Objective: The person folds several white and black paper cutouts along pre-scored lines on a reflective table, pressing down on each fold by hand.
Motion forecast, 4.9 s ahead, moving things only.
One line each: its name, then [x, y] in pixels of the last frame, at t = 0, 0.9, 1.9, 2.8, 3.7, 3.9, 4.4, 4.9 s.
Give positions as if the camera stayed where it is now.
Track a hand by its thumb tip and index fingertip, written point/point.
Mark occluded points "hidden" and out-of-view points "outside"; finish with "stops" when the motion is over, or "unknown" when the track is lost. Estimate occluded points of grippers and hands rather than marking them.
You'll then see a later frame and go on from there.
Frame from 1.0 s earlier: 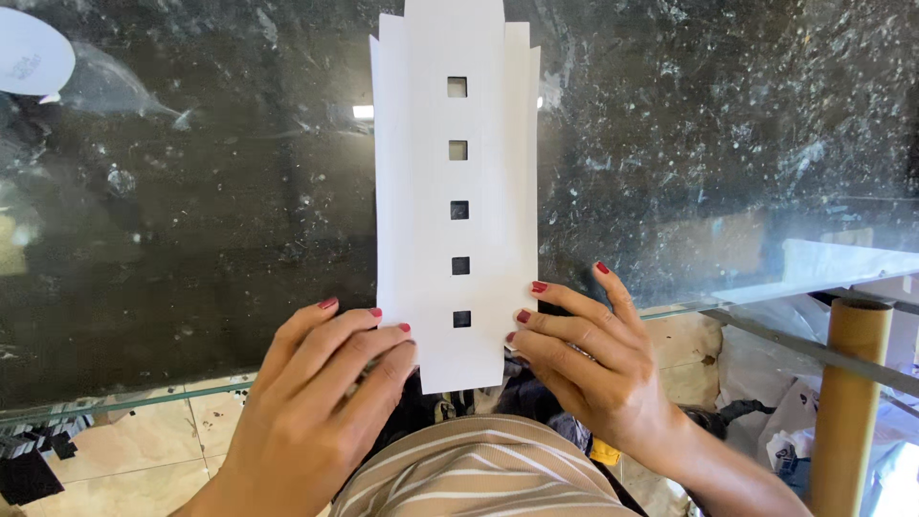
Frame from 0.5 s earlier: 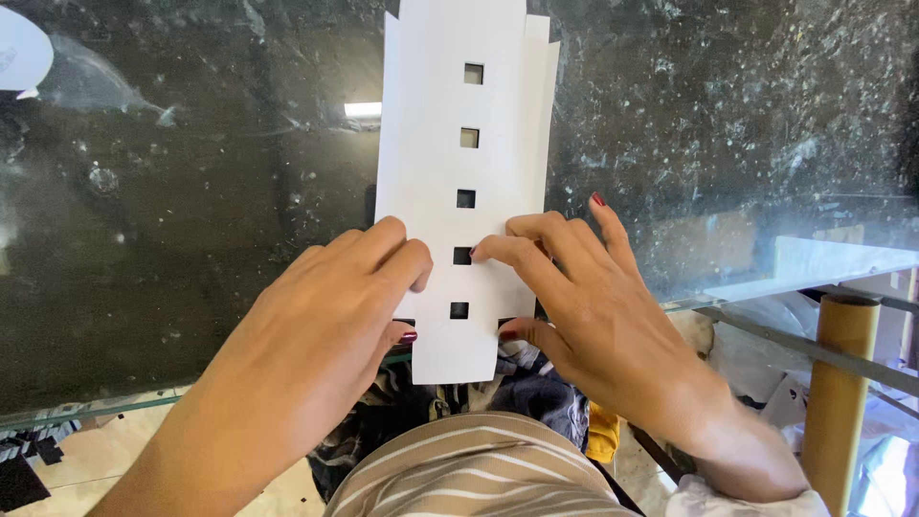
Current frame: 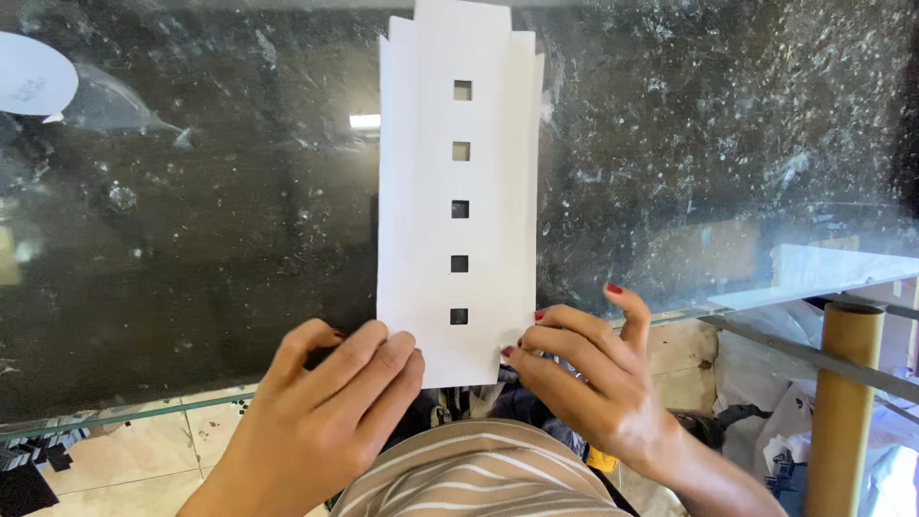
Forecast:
white paper cutout with five square holes: [459, 208] [456, 198] [456, 153] [409, 195] [467, 198] [469, 199] [467, 213] [469, 204]
left hand: [407, 362]/[408, 360] [439, 346]/[436, 339] [415, 331]/[439, 327] [363, 294]/[354, 192] [407, 353]/[417, 301] [404, 338]/[417, 326] [384, 365]/[411, 338] [398, 343]/[426, 326]
right hand: [518, 355]/[517, 359] [507, 337]/[496, 333] [503, 323]/[480, 321] [583, 312]/[501, 309] [526, 348]/[529, 322] [503, 364]/[517, 335] [517, 346]/[517, 349] [512, 333]/[502, 327]

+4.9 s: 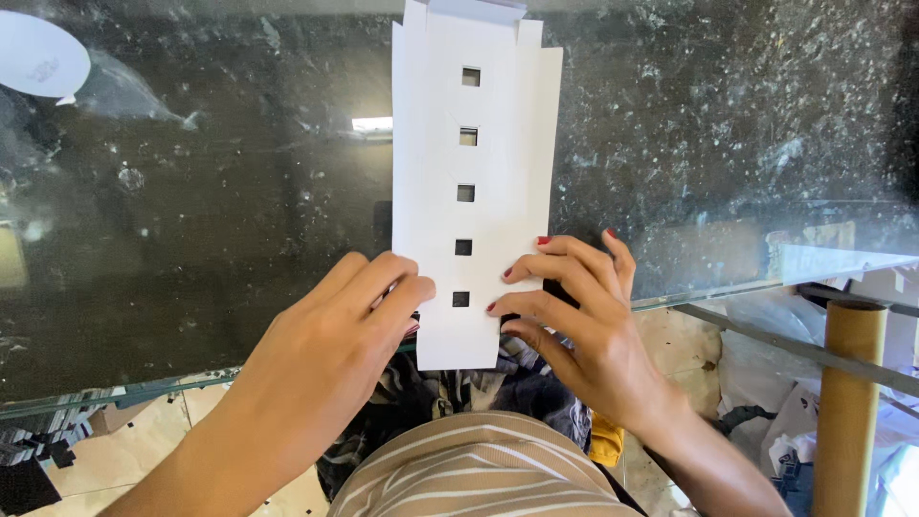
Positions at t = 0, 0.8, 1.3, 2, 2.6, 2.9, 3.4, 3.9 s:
white paper cutout with five square holes: [465, 192] [467, 198] [466, 197] [467, 197] [470, 195] [475, 111] [479, 108] [481, 96]
left hand: [396, 329]/[424, 312] [440, 342]/[438, 342] [439, 345]/[436, 336] [441, 334]/[426, 320] [431, 301]/[444, 291] [426, 279]/[440, 286] [410, 277]/[463, 254] [465, 311]/[468, 215]
right hand: [508, 318]/[498, 313] [501, 356]/[497, 340] [502, 338]/[500, 327] [504, 333]/[508, 334] [495, 310]/[497, 291] [502, 282]/[498, 280] [495, 264]/[491, 259] [519, 252]/[567, 149]

